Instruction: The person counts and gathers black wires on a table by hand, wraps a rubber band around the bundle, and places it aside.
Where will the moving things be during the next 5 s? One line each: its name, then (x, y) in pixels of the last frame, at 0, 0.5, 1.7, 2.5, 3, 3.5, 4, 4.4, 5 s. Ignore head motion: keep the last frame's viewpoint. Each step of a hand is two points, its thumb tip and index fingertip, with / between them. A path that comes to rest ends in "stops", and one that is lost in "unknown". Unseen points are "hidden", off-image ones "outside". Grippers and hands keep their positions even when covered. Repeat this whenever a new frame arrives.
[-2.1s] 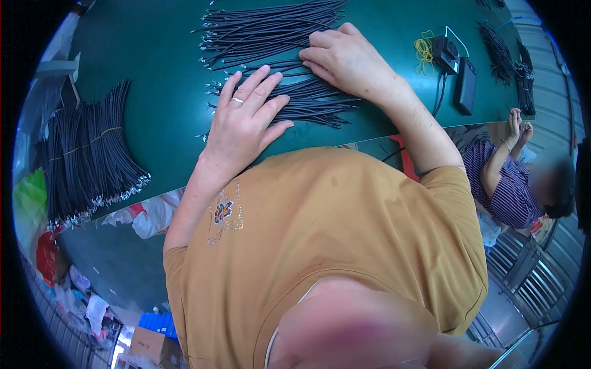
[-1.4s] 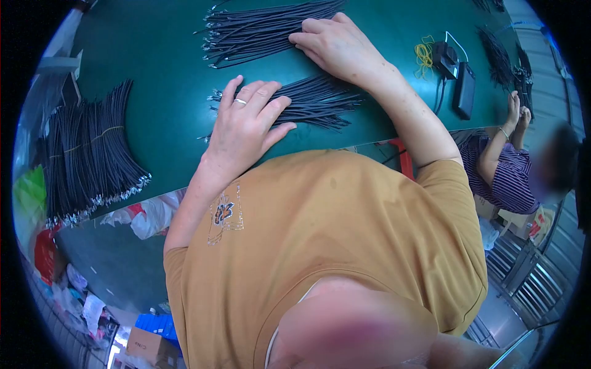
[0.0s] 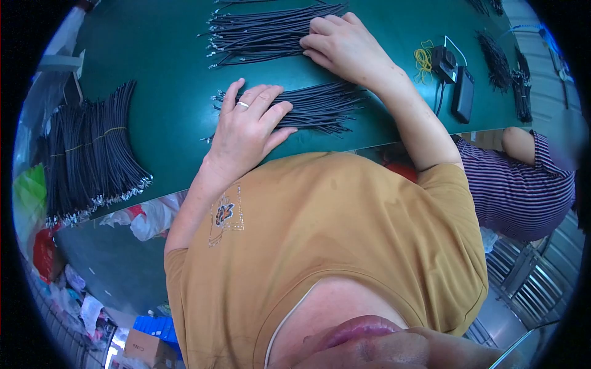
right hand: (309, 53)/(307, 45) (305, 62)/(308, 53) (313, 60)/(311, 51) (308, 73)/(307, 65) (304, 56)/(301, 47) (304, 62)/(304, 57) (294, 40)/(291, 30) (313, 61)/(310, 52) (312, 73)/(307, 67)

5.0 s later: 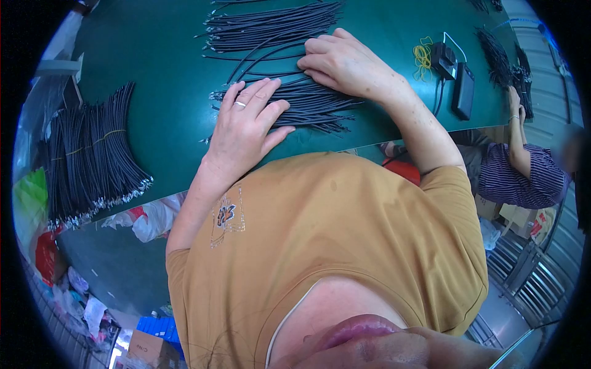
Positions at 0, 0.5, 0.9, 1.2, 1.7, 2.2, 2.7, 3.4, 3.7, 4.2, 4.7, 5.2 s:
left hand: (287, 129)/(282, 107) (285, 129)/(283, 108) (285, 129)/(282, 108) (285, 128)/(281, 107) (286, 128)/(279, 104) (285, 128)/(278, 105) (286, 128)/(279, 103) (282, 127)/(278, 87) stops
right hand: (310, 72)/(305, 66) (307, 80)/(301, 71) (303, 58)/(302, 51) (315, 78)/(306, 71) (279, 43)/(271, 34) (306, 69)/(305, 59) (298, 72)/(296, 66) (293, 64)/(293, 56) (295, 62)/(294, 52) (307, 75)/(304, 67) (307, 47)/(307, 40) (307, 83)/(306, 76)

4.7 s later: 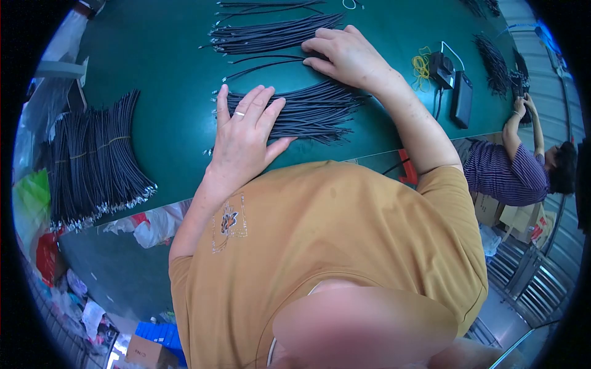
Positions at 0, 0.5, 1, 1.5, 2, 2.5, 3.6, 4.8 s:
right hand: (309, 59)/(309, 52) (309, 96)/(308, 88) (301, 44)/(297, 34) (302, 44)/(299, 33) (304, 56)/(302, 50) (307, 43)/(298, 34) (313, 71)/(308, 63) (309, 59)/(312, 55)

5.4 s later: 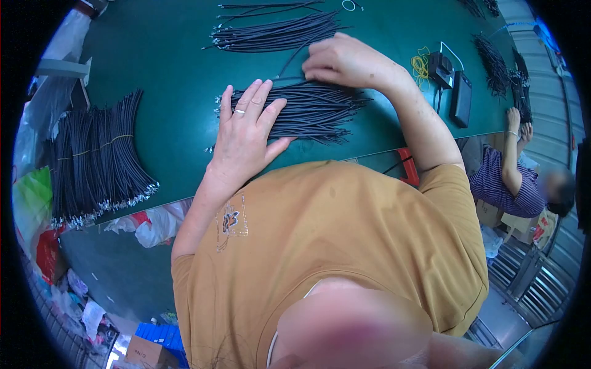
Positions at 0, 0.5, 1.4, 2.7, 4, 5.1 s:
left hand: (284, 138)/(280, 102) (284, 139)/(281, 102) (284, 139)/(279, 103) (299, 147)/(295, 89) (295, 145)/(293, 90) (300, 143)/(291, 92)
right hand: (312, 75)/(308, 69) (303, 44)/(301, 37) (299, 46)/(298, 38) (305, 44)/(298, 36) (304, 62)/(304, 54) (307, 56)/(306, 48)

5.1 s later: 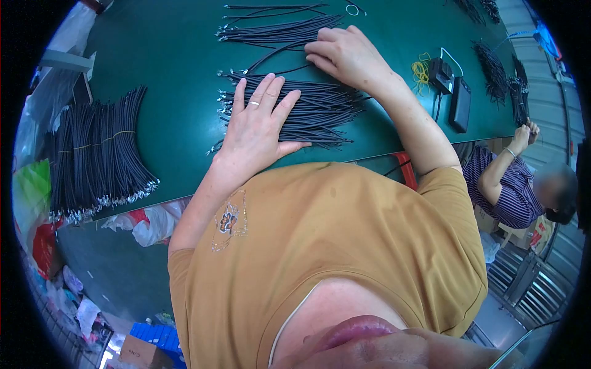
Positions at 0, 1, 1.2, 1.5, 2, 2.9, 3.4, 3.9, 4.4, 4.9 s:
right hand: (311, 59)/(310, 50) (312, 47)/(308, 39) (312, 46)/(310, 38) (316, 54)/(315, 49) (316, 58)/(311, 51) (319, 68)/(314, 60) (314, 76)/(311, 70) (315, 48)/(314, 40) (312, 43)/(309, 34) (310, 48)/(307, 41)

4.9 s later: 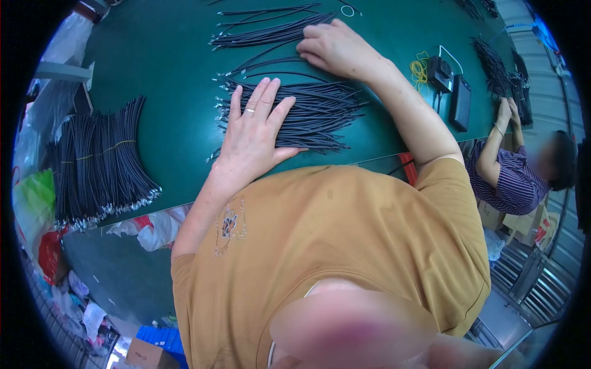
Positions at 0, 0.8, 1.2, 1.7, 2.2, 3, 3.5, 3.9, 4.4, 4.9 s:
right hand: (305, 52)/(302, 45) (304, 49)/(303, 39) (306, 57)/(302, 49) (301, 46)/(300, 39) (304, 43)/(302, 34) (290, 45)/(283, 39) (298, 71)/(302, 66) (302, 55)/(303, 47) (309, 73)/(309, 67) (309, 89)/(312, 85)

